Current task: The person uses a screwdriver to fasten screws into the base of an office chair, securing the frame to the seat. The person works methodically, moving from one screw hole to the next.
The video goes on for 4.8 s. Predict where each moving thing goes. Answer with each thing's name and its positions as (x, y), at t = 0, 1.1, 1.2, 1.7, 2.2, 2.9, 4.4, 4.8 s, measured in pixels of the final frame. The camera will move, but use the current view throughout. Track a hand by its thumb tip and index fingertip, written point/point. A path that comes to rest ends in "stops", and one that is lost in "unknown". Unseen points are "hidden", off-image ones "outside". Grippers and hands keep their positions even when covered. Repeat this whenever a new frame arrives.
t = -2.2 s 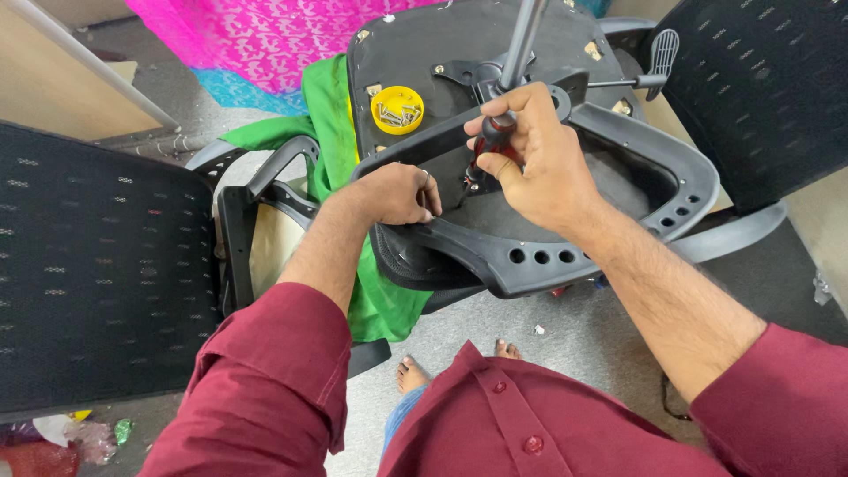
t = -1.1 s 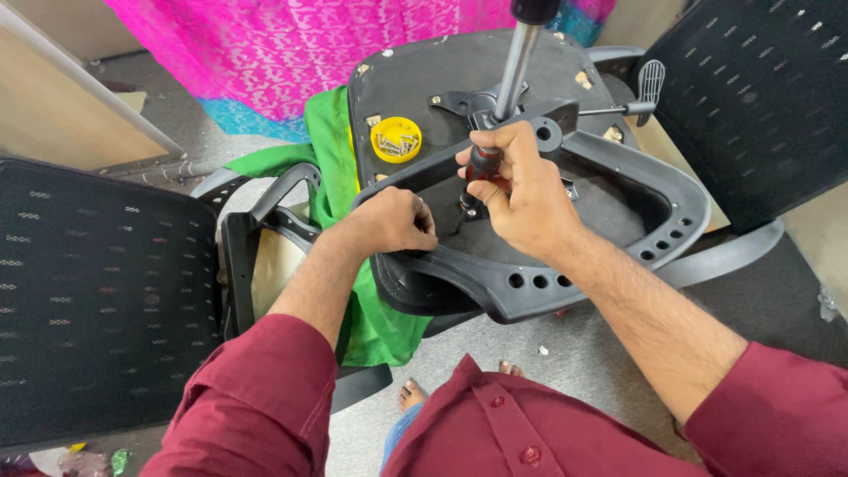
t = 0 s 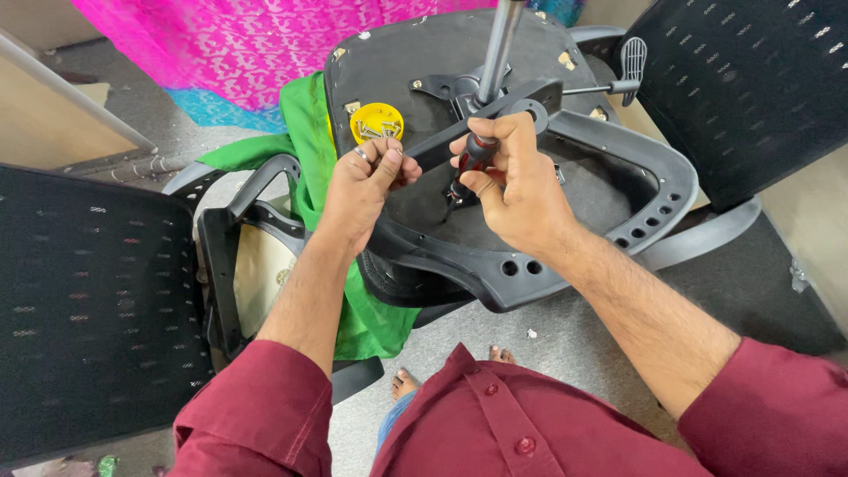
red and black screwdriver: (472, 162) (494, 161) (515, 157) (626, 145) (622, 162) (613, 175) (589, 187) (589, 190)
black plastic chair frame with holes: (523, 191) (523, 191) (523, 191) (523, 191) (523, 191) (529, 171) stops
left hand: (396, 147)/(405, 154) (382, 100)/(378, 97) (412, 117)/(410, 109) (494, 195)/(501, 182) (475, 182)/(477, 172) (537, 266)/(519, 227) (536, 272)/(521, 232) (536, 272)/(520, 235)
right hand: (471, 175)/(478, 130) (483, 179)/(521, 123) (506, 175)/(546, 122) (604, 156)/(675, 110) (596, 184)/(649, 124) (596, 196)/(633, 134) (590, 199)/(597, 150) (576, 201)/(593, 159)

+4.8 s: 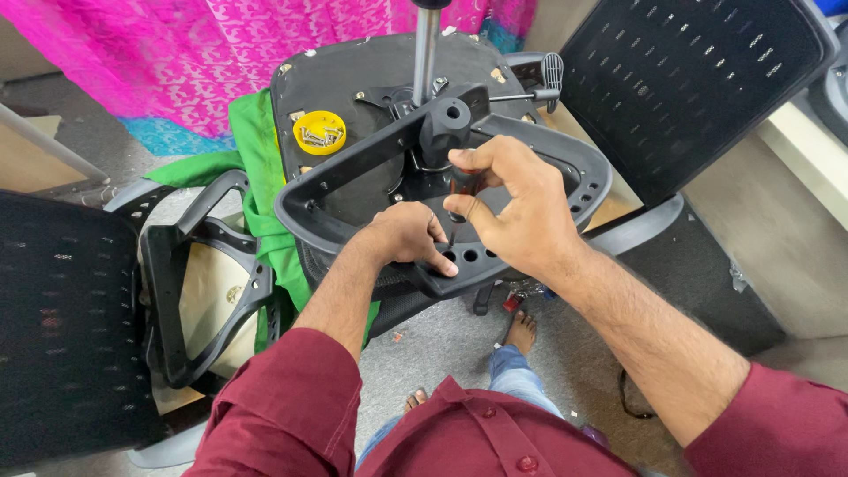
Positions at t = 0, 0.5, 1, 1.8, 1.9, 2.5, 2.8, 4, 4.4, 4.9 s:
red and black screwdriver: (462, 189) (444, 206) (453, 195) (458, 191) (461, 190) (468, 188) (473, 188) (460, 188) (455, 194) (462, 189)
right hand: (454, 201)/(460, 160) (432, 227)/(443, 185) (452, 203)/(458, 172) (444, 202)/(470, 165) (456, 193)/(478, 160) (467, 199)/(485, 154) (469, 199)/(495, 153) (452, 207)/(473, 164) (458, 195)/(455, 160) (461, 192)/(469, 157)

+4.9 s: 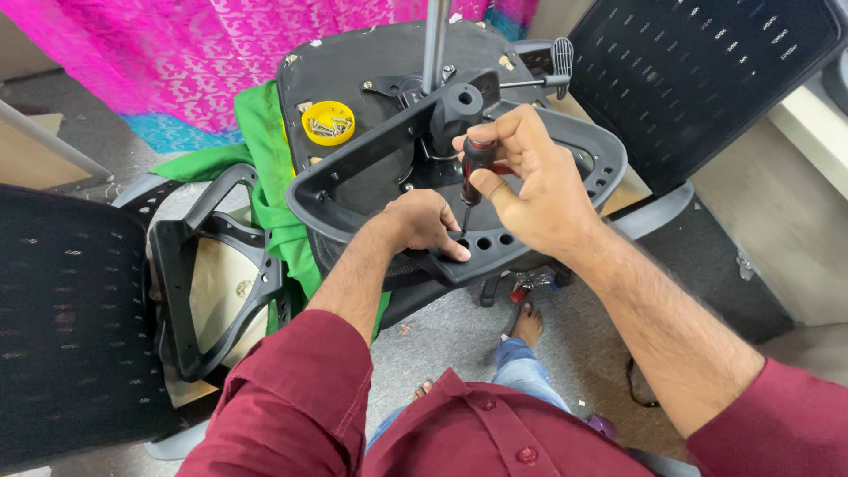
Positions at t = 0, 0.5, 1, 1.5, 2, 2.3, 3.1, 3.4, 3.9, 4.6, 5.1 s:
red and black screwdriver: (474, 171) (484, 169) (489, 168) (487, 167) (487, 167) (492, 162) (488, 170) (489, 172) (488, 175) (493, 178) (497, 179)
left hand: (461, 263)/(449, 233) (464, 262)/(452, 232) (467, 271)/(448, 236) (460, 255)/(462, 231) (459, 251)/(454, 233) (457, 251)/(454, 242) (447, 249)/(435, 240) stops
right hand: (473, 175)/(482, 137) (491, 170)/(497, 130) (490, 181)/(505, 131) (483, 175)/(497, 132) (498, 175)/(498, 122) (505, 169)/(512, 112) (492, 179)/(509, 119) (493, 181)/(509, 126) (480, 188)/(508, 136) (480, 186)/(521, 144) (488, 189)/(524, 146)

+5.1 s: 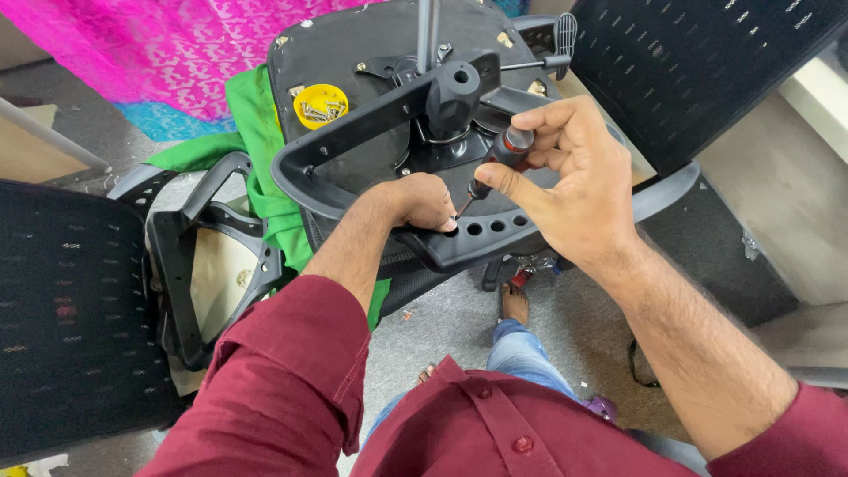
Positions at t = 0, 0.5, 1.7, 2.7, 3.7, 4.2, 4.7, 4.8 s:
red and black screwdriver: (497, 162) (485, 170) (487, 155) (488, 156) (490, 139) (491, 135) (485, 141) (493, 139)
left hand: (452, 231)/(450, 222) (450, 232)/(442, 227) (450, 228)/(437, 222) (448, 226)/(431, 219) (450, 222)/(440, 221) (453, 224)/(441, 216) (454, 225)/(457, 212) (454, 223)/(456, 211)
right hand: (487, 172)/(524, 126) (498, 176)/(506, 138) (485, 154)/(491, 104) (502, 161)/(500, 114) (487, 154)/(499, 89) (500, 137)/(503, 71) (496, 135)/(494, 87) (512, 126)/(510, 78)

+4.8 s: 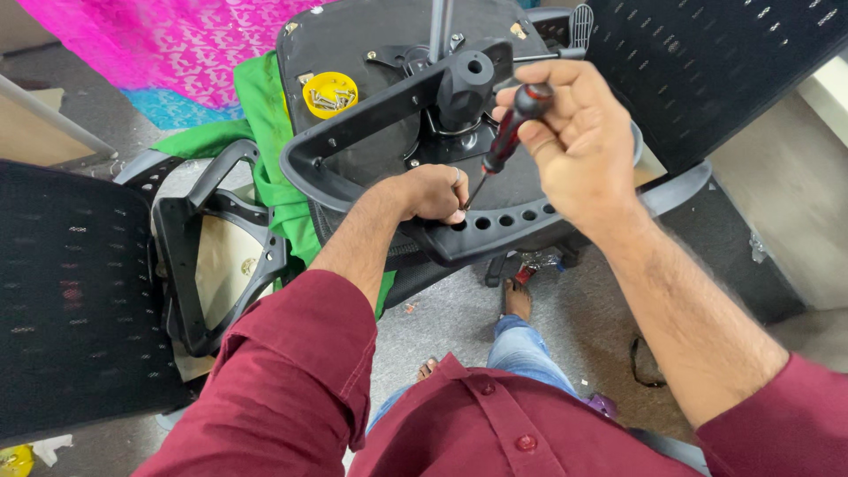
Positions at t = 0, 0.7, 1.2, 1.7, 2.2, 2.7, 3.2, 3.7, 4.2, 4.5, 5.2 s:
red and black screwdriver: (505, 139) (521, 144) (522, 142) (520, 142) (523, 143) (523, 141) (528, 147) (628, 116) (649, 123) (647, 114) (622, 121)
black plastic chair frame with holes: (460, 144) (458, 145) (461, 146) (464, 144) (465, 134) (465, 134) (465, 134) (465, 134) (483, 124) (494, 132) (498, 135)
left hand: (460, 221)/(462, 210) (456, 223)/(461, 210) (460, 207)/(459, 202) (461, 195)/(457, 197) (458, 183)/(452, 182) (337, 66)/(334, 65) (307, 59)/(307, 57) (495, 156)/(495, 153) (575, 240)/(546, 210) (572, 227)/(544, 201) (573, 227)/(536, 195)
right hand: (525, 127)/(526, 78) (534, 132)/(547, 88) (536, 136)/(546, 93) (529, 134)/(541, 95) (533, 132)/(547, 90) (526, 132)/(540, 94) (539, 138)/(554, 101) (614, 125)/(687, 82) (630, 134)/(704, 78) (627, 125)/(694, 61) (605, 141)/(645, 77)

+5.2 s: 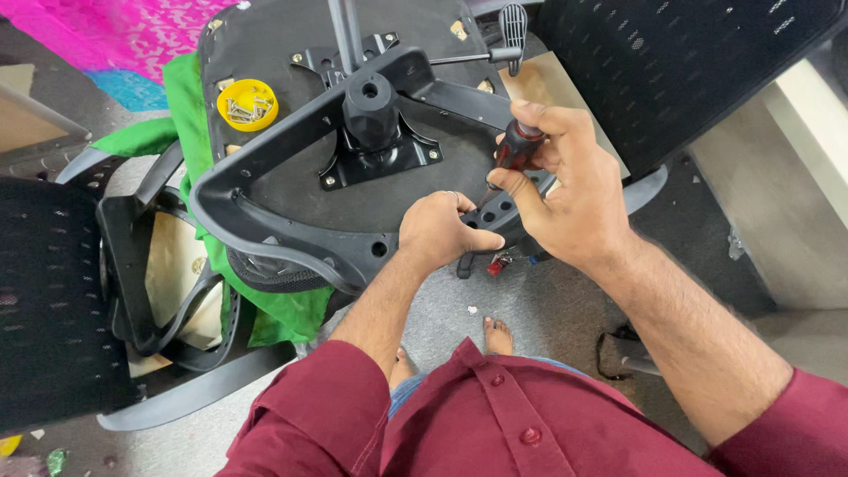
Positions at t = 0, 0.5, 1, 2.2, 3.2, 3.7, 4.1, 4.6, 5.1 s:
red and black screwdriver: (510, 156) (487, 147) (477, 152) (452, 172) (477, 160) (487, 158) stops
left hand: (497, 249)/(467, 211) (495, 252)/(468, 213) (497, 252)/(467, 212) (503, 250)/(486, 218) (501, 258)/(471, 219) stops
right hand: (499, 174)/(526, 112) (472, 174)/(484, 96) (468, 175)/(474, 118) (439, 195)/(440, 156) (475, 161)/(461, 123) (481, 160)/(472, 117) (469, 160)/(478, 123) (467, 165)/(464, 131) (462, 166)/(468, 124)

